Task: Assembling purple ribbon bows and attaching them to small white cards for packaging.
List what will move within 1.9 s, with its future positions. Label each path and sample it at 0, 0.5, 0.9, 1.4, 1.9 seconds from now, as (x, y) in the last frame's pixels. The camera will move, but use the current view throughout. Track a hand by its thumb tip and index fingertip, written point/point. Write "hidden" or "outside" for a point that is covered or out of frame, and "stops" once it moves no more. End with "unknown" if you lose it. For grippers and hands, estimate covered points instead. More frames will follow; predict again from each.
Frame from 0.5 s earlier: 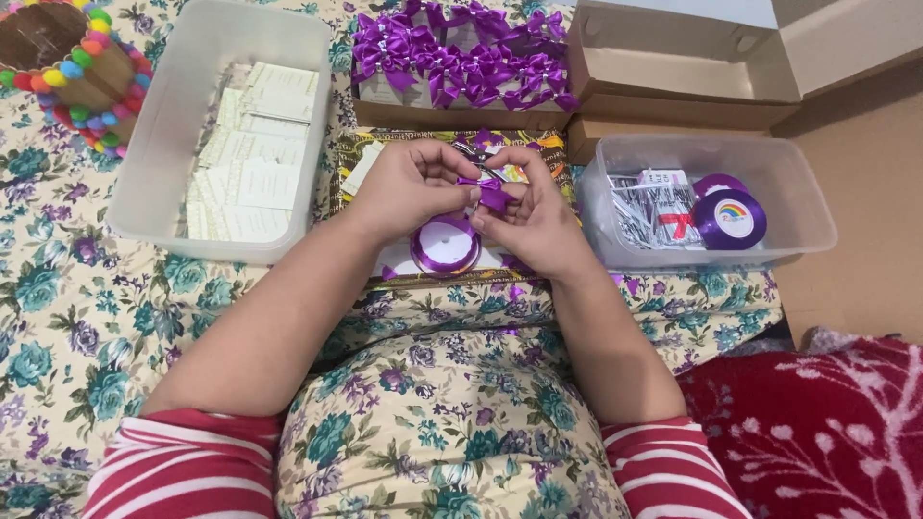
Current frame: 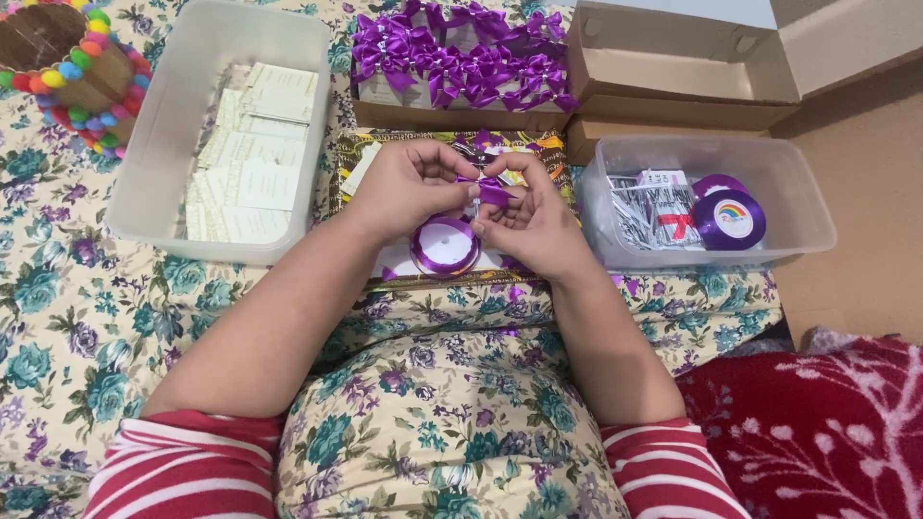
left hand: (473, 195)/(471, 175) (468, 196)/(470, 179) (474, 201)/(470, 180) (478, 201)/(472, 182) (480, 200)/(480, 154)
right hand: (481, 229)/(494, 170) (479, 233)/(493, 168) (478, 229)/(492, 170) (482, 212)/(490, 180) (488, 206)/(498, 177)

